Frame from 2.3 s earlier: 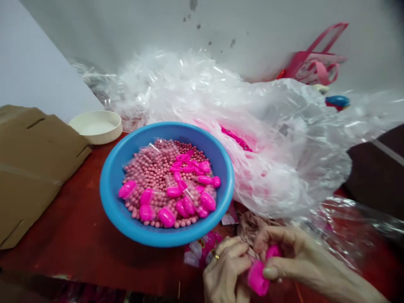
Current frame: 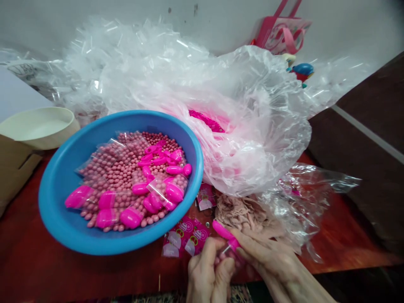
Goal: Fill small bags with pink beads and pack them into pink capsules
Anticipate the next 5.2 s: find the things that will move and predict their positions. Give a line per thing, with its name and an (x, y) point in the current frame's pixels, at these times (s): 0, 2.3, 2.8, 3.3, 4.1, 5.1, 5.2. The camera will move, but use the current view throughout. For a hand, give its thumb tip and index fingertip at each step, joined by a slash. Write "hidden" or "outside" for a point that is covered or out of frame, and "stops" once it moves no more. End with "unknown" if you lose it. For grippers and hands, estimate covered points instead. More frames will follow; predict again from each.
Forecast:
clear capsule of pink beads: hidden (221, 257) hidden hidden (219, 259) (216, 262) (214, 260)
pink flip-top capsule lid: (230, 239) (229, 242) (226, 241) (221, 237) (228, 244) (220, 242) (216, 240)
right hand: (260, 258)/(226, 233) (239, 244)/(226, 243) (227, 267)/(225, 228) (227, 252)/(220, 221) (229, 209)/(212, 208) (218, 256)/(225, 226) (212, 256)/(223, 224)

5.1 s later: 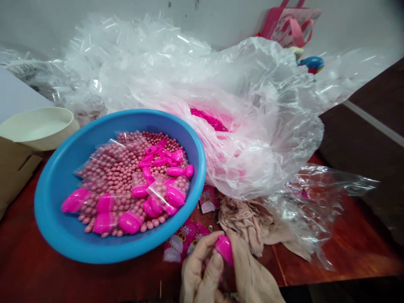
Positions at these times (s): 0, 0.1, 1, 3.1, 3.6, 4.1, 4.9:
clear capsule of pink beads: (220, 271) (217, 269) hidden (110, 197) hidden hidden hidden
pink flip-top capsule lid: (225, 249) (220, 247) hidden (109, 183) (117, 188) (125, 193) hidden
left hand: (216, 250)/(218, 235) (214, 246)/(214, 233) (240, 265)/(247, 255) (111, 185)/(120, 180) (120, 194)/(140, 185) (115, 191)/(125, 182) (113, 173)/(116, 164)
right hand: (222, 264)/(230, 233) (216, 264)/(228, 230) (231, 229)/(217, 225) (134, 140)/(136, 135) (130, 152)/(128, 145) (143, 153)/(129, 149) (107, 150)/(118, 155)

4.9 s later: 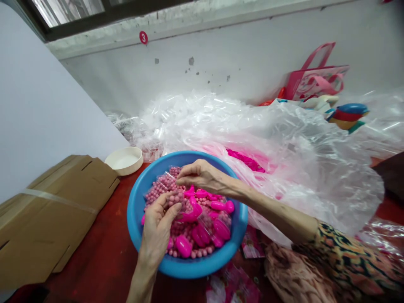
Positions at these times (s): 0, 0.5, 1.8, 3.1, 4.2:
clear capsule of pink beads: (175, 200) (172, 210) (180, 218) (174, 222) (176, 225)
left hand: (182, 200)/(182, 194) (177, 208)/(174, 203) (189, 219)/(195, 212) (176, 212)/(171, 197) (180, 221)/(178, 199)

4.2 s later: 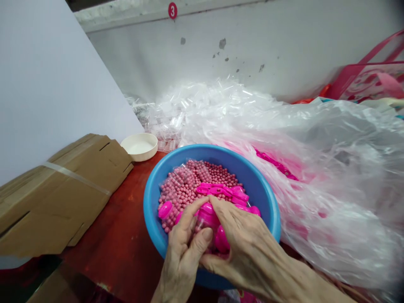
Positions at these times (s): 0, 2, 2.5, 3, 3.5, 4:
clear capsule of pink beads: (203, 227) (195, 228) (202, 235) (188, 209) hidden hidden
pink flip-top capsule lid: (208, 213) (197, 212) (207, 221) (196, 198) (201, 208) (206, 208)
left hand: (209, 224)/(205, 197) (195, 216)/(195, 204) (210, 228)/(207, 215) (195, 202)/(197, 195) (188, 212)/(204, 209) (187, 205)/(203, 209)
right hand: (205, 237)/(204, 198) (188, 235)/(188, 212) (214, 231)/(206, 203) (236, 184)/(230, 179) (207, 172)/(207, 166) (203, 178)/(203, 171)

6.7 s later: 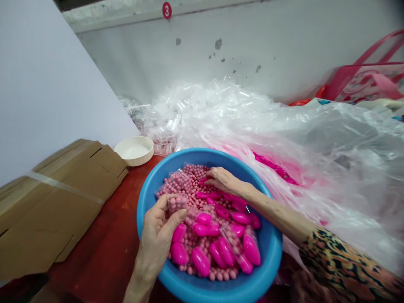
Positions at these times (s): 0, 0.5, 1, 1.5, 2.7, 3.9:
clear capsule of pink beads: (178, 205) (183, 207) (192, 220) (208, 235) (211, 256) (225, 276)
pink flip-top capsule lid: (204, 181) (209, 183) (218, 186) (222, 212) (213, 235) (229, 255)
left hand: (187, 206)/(185, 201) (189, 210)/(187, 203) (202, 222)/(201, 217) (219, 237)/(218, 222) (223, 252)/(209, 220) (229, 264)/(218, 228)
right hand: (204, 182)/(203, 176) (209, 190)/(206, 184) (212, 194)/(218, 204) (240, 223)/(220, 207) (226, 271)/(225, 236) (245, 284)/(232, 237)

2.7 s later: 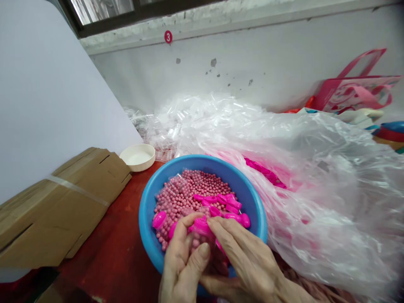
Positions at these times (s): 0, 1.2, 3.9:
clear capsule of pink beads: (198, 242) (208, 256) hidden
pink flip-top capsule lid: (200, 226) (212, 241) hidden
left hand: (206, 237)/(199, 215) (211, 247)/(206, 222) unknown
right hand: (208, 252)/(208, 224) (222, 262)/(214, 225) outside/(272, 295)

